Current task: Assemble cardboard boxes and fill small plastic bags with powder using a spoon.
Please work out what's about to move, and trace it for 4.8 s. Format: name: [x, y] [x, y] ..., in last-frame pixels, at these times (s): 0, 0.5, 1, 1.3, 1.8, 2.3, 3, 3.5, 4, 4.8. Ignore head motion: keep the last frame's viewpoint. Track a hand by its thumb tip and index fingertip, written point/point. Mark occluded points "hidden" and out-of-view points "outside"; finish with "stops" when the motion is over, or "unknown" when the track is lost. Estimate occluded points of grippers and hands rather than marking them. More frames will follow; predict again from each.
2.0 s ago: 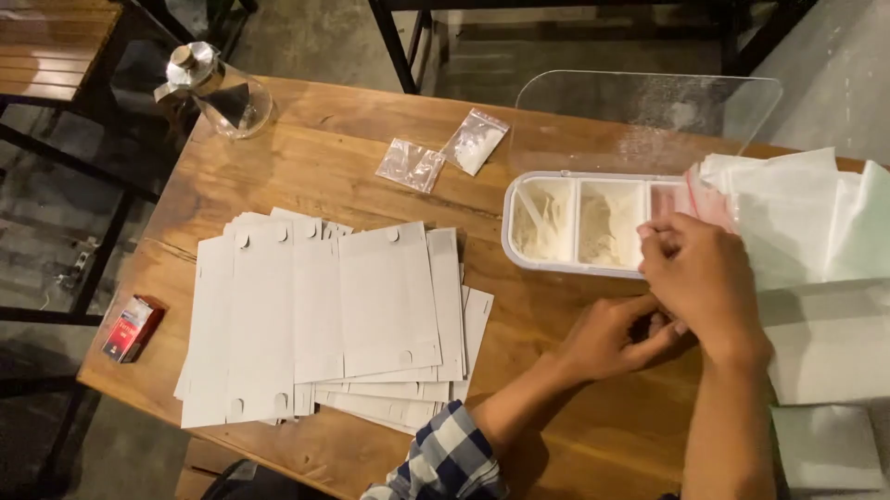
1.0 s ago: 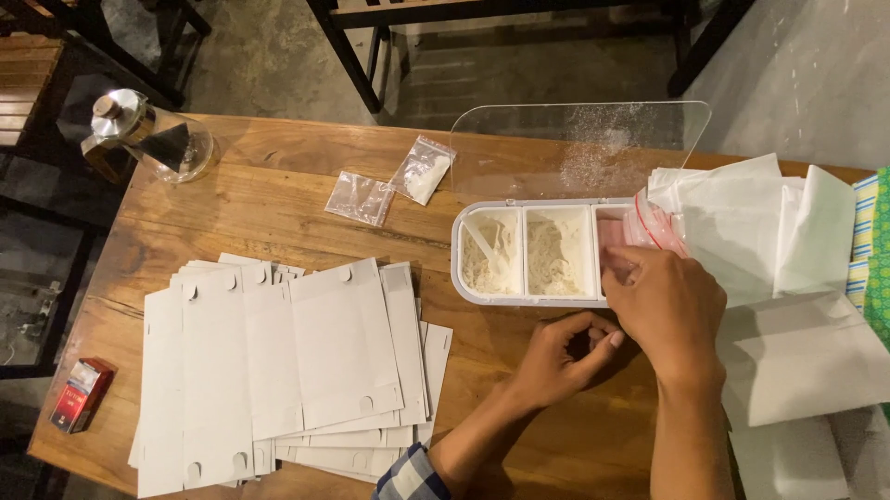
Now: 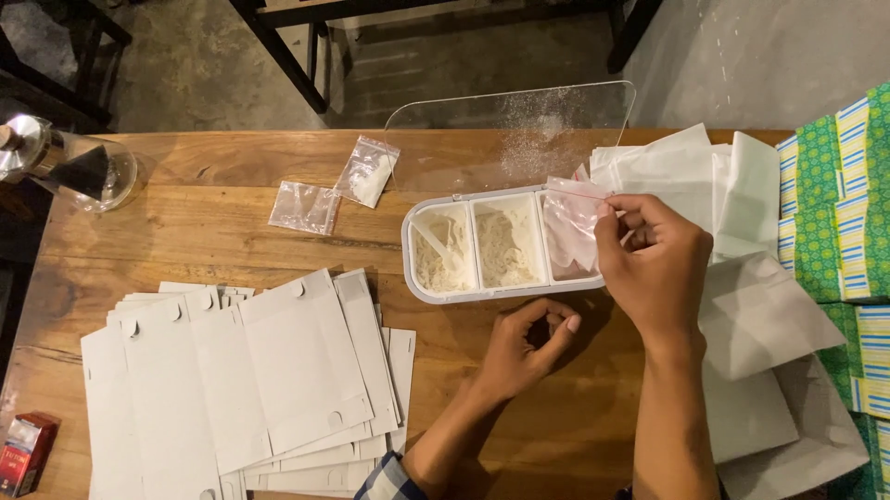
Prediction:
small clear zip bag: [573, 219] [493, 256] [407, 248] [431, 266] [428, 272] [426, 281] [427, 300] [435, 299] [445, 266] [431, 278]
left hand: [576, 318]/[575, 319] [482, 283]/[448, 232] [420, 261]/[410, 243] [442, 274]/[399, 210] [418, 252]/[396, 206] [428, 265]/[415, 244] [435, 281]/[433, 263] [444, 281]/[440, 253] [434, 283]/[402, 218] [456, 302]/[439, 240]
right hand: [612, 214]/[607, 207] [532, 230]/[523, 229] [427, 230]/[428, 247] [420, 246]/[430, 252] [423, 246]/[431, 240] [445, 245]/[448, 269] [450, 279]/[449, 280] [456, 273]/[453, 267] [479, 256]/[483, 246] [450, 281]/[450, 249]

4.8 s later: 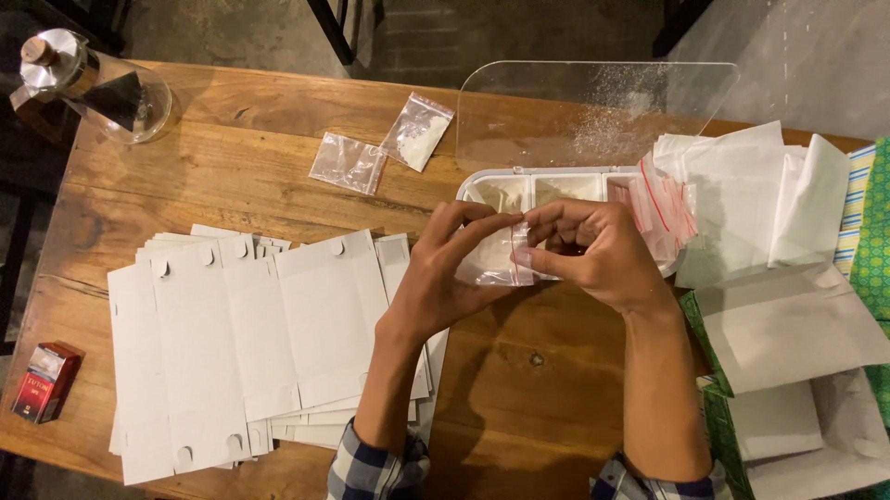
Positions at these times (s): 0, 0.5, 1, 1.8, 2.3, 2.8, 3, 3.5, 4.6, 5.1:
small clear zip bag: [498, 256] [477, 259] [487, 243] [423, 207] [449, 215] [448, 212] [452, 216] [454, 220] [460, 233] [448, 232]
small white plastic spoon: hidden hidden hidden [483, 206] [509, 188] [514, 193] [517, 197] [521, 204] [518, 192] [464, 220]
left hand: [521, 284]/[519, 217] [502, 273]/[498, 214] [513, 260]/[506, 206] [442, 207]/[423, 182] [472, 220]/[451, 188] [472, 220]/[452, 188] [477, 221]/[453, 187] [485, 226]/[452, 183] [500, 237]/[465, 196] [488, 232]/[452, 190]
right hand: [516, 261]/[518, 227] [493, 275]/[497, 224] [504, 235]/[515, 231] [478, 212]/[489, 199] [510, 199]/[509, 186] [523, 189]/[518, 185] [525, 187]/[520, 184] [541, 195]/[537, 191] [546, 173]/[544, 181] [486, 218]/[486, 208]

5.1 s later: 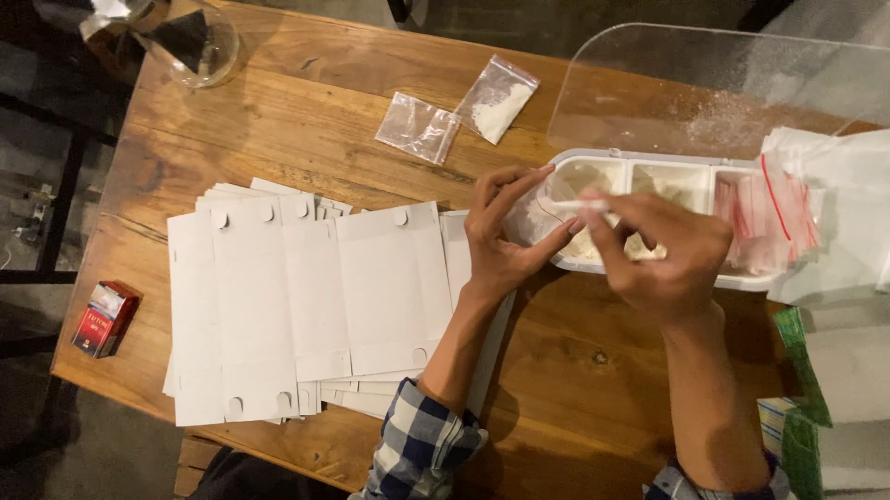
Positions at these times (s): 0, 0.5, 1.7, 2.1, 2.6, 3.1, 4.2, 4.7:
small white plastic spoon: [573, 206] [579, 203] [613, 205] [626, 198] [665, 175] [632, 184] [579, 205] [558, 211]
right hand: [587, 204]/[589, 193] [613, 207]/[616, 196] [621, 194]/[613, 190] [651, 178]/[644, 175] [711, 152]/[704, 147] [674, 163]/[664, 165] [598, 202]/[601, 189] [580, 220]/[574, 219]

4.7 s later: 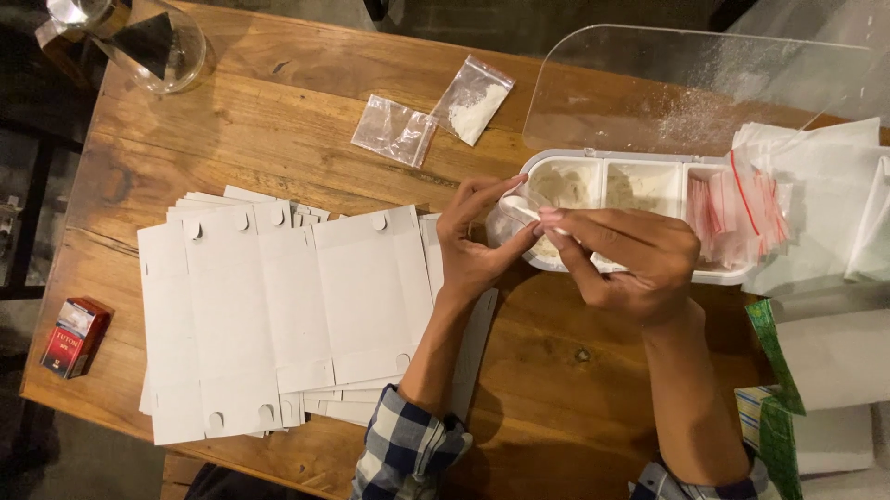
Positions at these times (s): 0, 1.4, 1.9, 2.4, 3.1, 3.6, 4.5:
small clear zip bag: [509, 221] [445, 190] [446, 189] [501, 202] [508, 207] [520, 217] [506, 220]
small white plastic spoon: [530, 212] [595, 173] [591, 171] [578, 197] [592, 192] [609, 179] [537, 223]
left hand: [547, 225]/[520, 176] [397, 168]/[446, 136] [407, 171]/[452, 138] [527, 207]/[510, 169] [538, 214]/[516, 171] [558, 229]/[530, 181] [541, 221]/[520, 178]
right hand: [552, 220]/[546, 220] [635, 167]/[625, 165] [625, 164]/[619, 161] [604, 184]/[598, 174] [628, 175]/[622, 167] [659, 160]/[654, 150] [556, 242]/[550, 245]

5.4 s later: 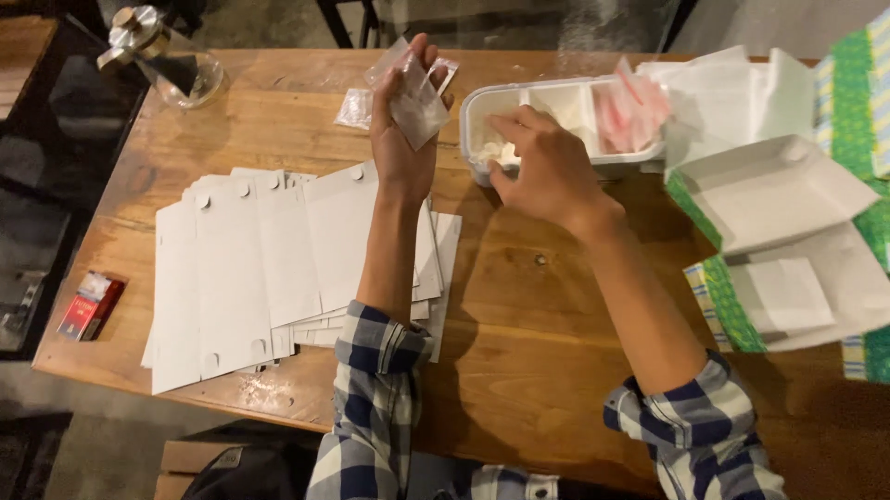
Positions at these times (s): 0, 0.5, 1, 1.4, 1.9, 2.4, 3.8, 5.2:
small clear zip bag: [410, 94] [600, 208] [592, 251] [592, 234] [577, 227] [575, 228] [585, 228] [608, 268]
left hand: [392, 72]/[421, 40] [621, 199]/[630, 198] [591, 258]/[588, 260] [599, 253]/[595, 245] [586, 244]/[575, 253] [586, 243]/[575, 244] [591, 250]/[594, 236] [595, 252]/[592, 238]
right hand: [494, 164]/[485, 119] [612, 233]/[610, 247] [605, 249]/[605, 259] [611, 245]/[607, 253] [604, 244]/[597, 241] [614, 241]/[601, 243] [602, 245]/[600, 252] [597, 251]/[594, 250]

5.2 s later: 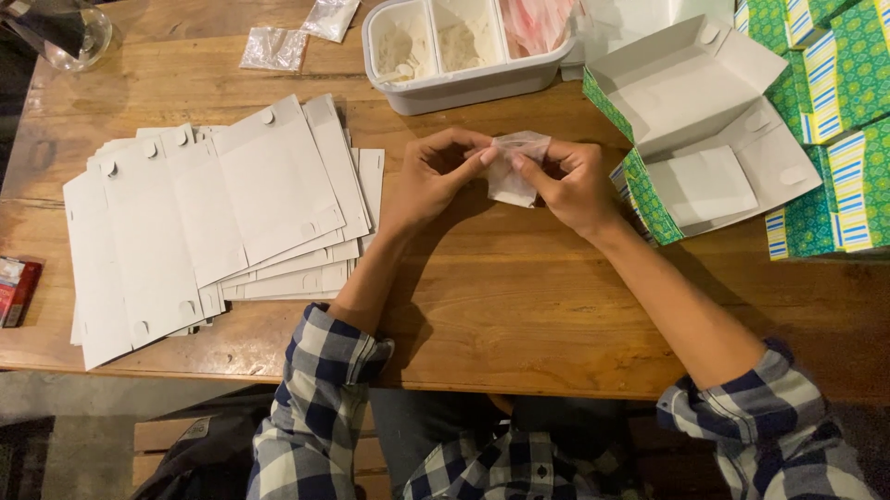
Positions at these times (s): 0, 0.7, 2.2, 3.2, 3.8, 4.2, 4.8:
left hand: [497, 150]/[494, 136] [506, 157]/[503, 150] [491, 157]/[488, 154] [493, 155]/[491, 155] [511, 157]/[505, 154] [510, 160]/[505, 150] [506, 154]/[505, 146]
right hand: [504, 152]/[502, 153] [506, 150]/[510, 150] [497, 154]/[500, 147] [513, 145]/[524, 168] [517, 152]/[535, 181] [518, 145]/[523, 170] [509, 154]/[508, 159]

